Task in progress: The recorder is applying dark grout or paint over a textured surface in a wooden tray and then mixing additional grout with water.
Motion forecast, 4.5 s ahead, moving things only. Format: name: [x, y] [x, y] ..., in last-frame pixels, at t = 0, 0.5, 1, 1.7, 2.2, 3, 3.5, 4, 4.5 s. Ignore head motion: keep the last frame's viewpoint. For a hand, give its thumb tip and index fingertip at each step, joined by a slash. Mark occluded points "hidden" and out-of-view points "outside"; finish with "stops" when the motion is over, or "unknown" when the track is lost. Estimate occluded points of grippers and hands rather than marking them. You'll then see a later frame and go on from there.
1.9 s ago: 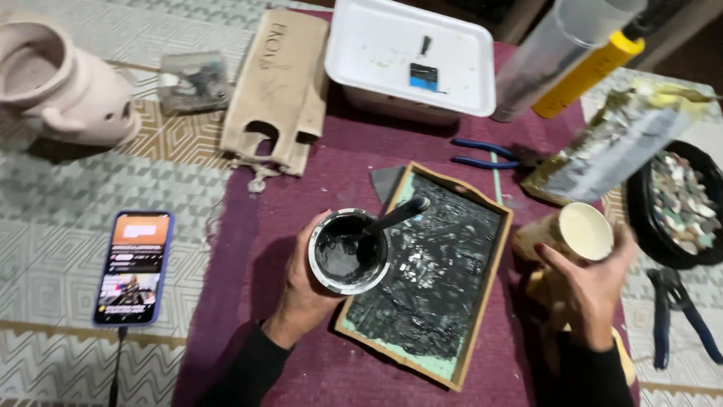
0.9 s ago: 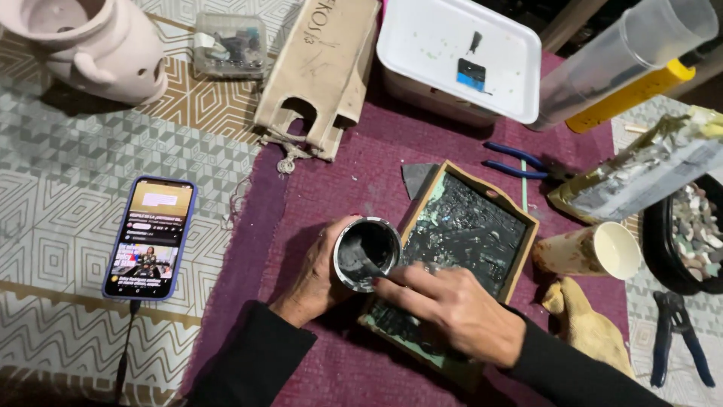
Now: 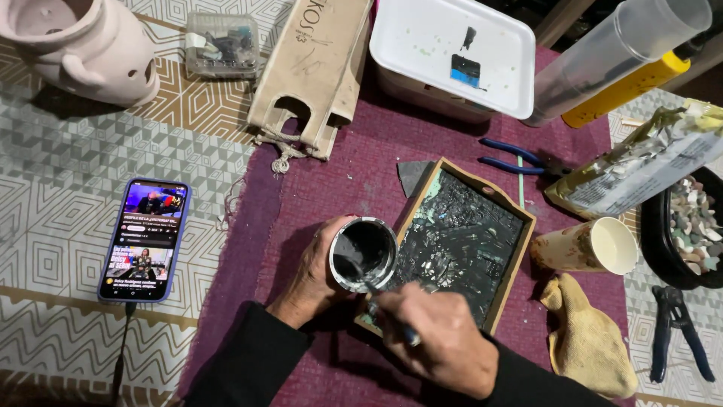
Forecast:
small tub of dark grout: [363, 256] [361, 253] [368, 255] [336, 234] [349, 200] [356, 218] stops
black-handled stirring spoon: [378, 296] [383, 287] [395, 280] [389, 172] stops
patterned paper cup: [590, 246] [590, 246] [590, 246] [590, 246] [592, 246] [453, 216] [412, 213] [412, 209] [408, 204]
left hand: [358, 264]/[350, 221] [358, 262]/[350, 219] [363, 261]/[358, 222] [353, 265]/[317, 207] [386, 225]/[323, 175] [369, 233]/[327, 203] [384, 233]/[334, 188] [383, 233]/[338, 189] [385, 242]/[342, 188]
right hand: [386, 317]/[381, 302] [390, 308]/[385, 289] [404, 290]/[394, 269] [582, 281]/[672, 285] [551, 256]/[625, 242] [416, 250]/[461, 183] [398, 246]/[422, 182] [396, 242]/[421, 176] [391, 236]/[422, 166]

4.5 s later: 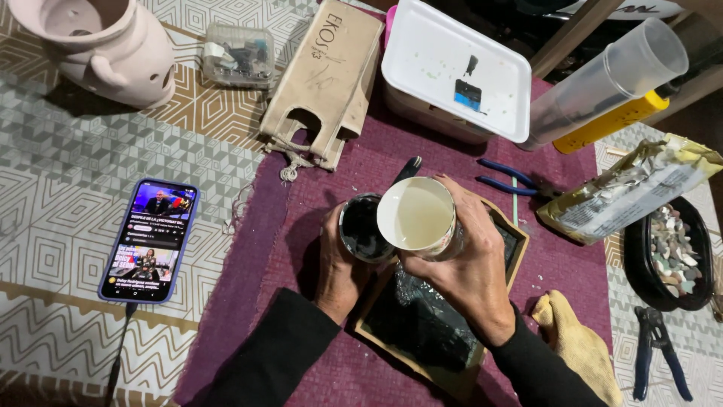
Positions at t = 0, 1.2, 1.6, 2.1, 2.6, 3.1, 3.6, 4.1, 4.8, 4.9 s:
small tub of dark grout: [364, 228] [376, 236] [370, 228] [379, 244] [380, 245] [384, 244] [381, 245] [372, 237] [375, 227] [375, 228]
black-handled stirring spoon: [406, 173] [406, 173] [406, 173] [406, 173] [411, 269] [410, 269] [406, 269] [393, 186] stops
patterned paper cup: [419, 218] [605, 263] [592, 265] [612, 265] [612, 265] [612, 265] [612, 265] [612, 265] [595, 262] [596, 260]
left hand: [389, 255]/[349, 200] [382, 256]/[356, 207] [379, 259]/[350, 202] [391, 270]/[363, 211] [385, 270]/[372, 210] [389, 267]/[379, 210] [384, 268]/[376, 210] [383, 272]/[361, 205] [393, 253]/[353, 201] [396, 251]/[355, 203]
right hand: [401, 249]/[435, 182] [575, 277]/[638, 255] [570, 279]/[628, 262] [446, 262]/[476, 190] [449, 320]/[426, 283] [442, 299]/[414, 281] [425, 297]/[400, 274] [431, 267]/[475, 204] [552, 266]/[618, 257] [553, 270]/[623, 254]

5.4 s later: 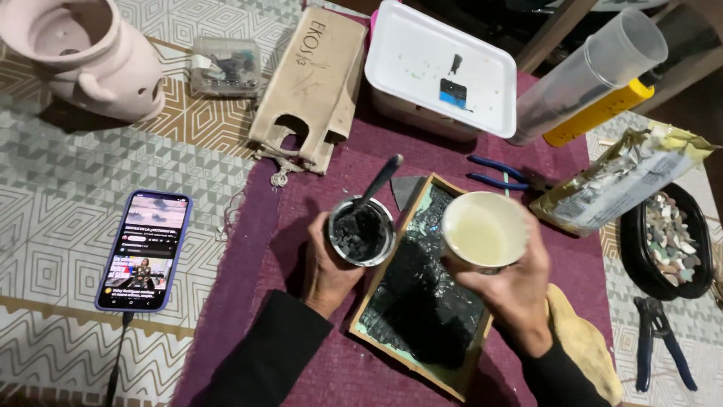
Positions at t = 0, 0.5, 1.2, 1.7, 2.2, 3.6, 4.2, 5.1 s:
black-handled stirring spoon: [374, 188] [374, 188] [374, 188] [374, 188] [374, 188] [379, 229] [378, 248] [376, 252]
patterned paper cup: [482, 233] [413, 227] [469, 226] [606, 250] [581, 248] stops
left hand: [375, 253]/[335, 214] [375, 253]/[338, 211] [370, 251]/[331, 215] [379, 259]/[332, 201] [382, 261]/[348, 202] [378, 265]/[357, 209] [377, 262]/[355, 211] [379, 251]/[354, 203]
right hand: [442, 262]/[498, 197] [396, 265]/[421, 191] [431, 261]/[493, 191] [558, 257]/[624, 238] [590, 262]/[714, 275] [399, 231]/[406, 227] [390, 251]/[397, 268] [388, 270]/[402, 263]

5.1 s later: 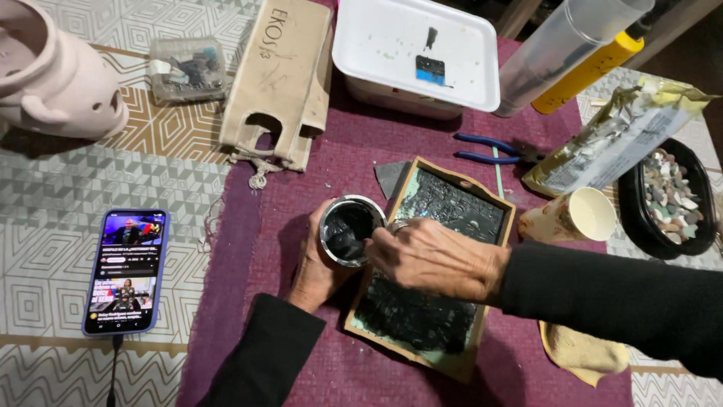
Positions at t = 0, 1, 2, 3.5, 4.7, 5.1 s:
small tub of dark grout: [351, 231] [359, 236] [358, 245] [353, 242] [359, 245] [360, 241]
black-handled stirring spoon: [364, 243] [358, 241] [359, 229] [372, 231] [356, 243] [361, 238]
left hand: [368, 242]/[337, 195] [373, 250]/[346, 209] [374, 264]/[348, 214] [369, 268]/[351, 210] [367, 256]/[356, 212] [374, 264]/[357, 210]
right hand: [377, 260]/[391, 251] [376, 262]/[393, 270] [394, 240]/[389, 239] [404, 241]/[396, 235] [387, 267]/[379, 258] [389, 266]/[377, 250]

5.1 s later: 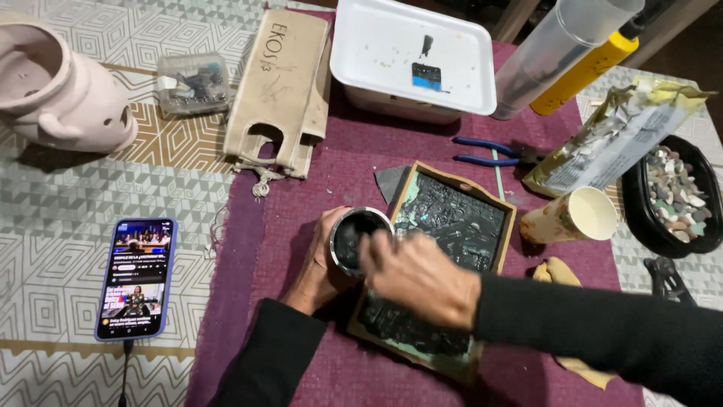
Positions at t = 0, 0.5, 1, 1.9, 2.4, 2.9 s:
left hand: [374, 263]/[356, 210] [374, 268]/[356, 210] [369, 264]/[352, 209] [370, 261]/[349, 206] [359, 265]/[348, 212] [370, 268]/[351, 207]
right hand: [387, 264]/[375, 249] [402, 247]/[388, 236] [406, 250]/[393, 244] [391, 258]/[382, 248] [399, 247]/[384, 237] [402, 260]/[390, 255]

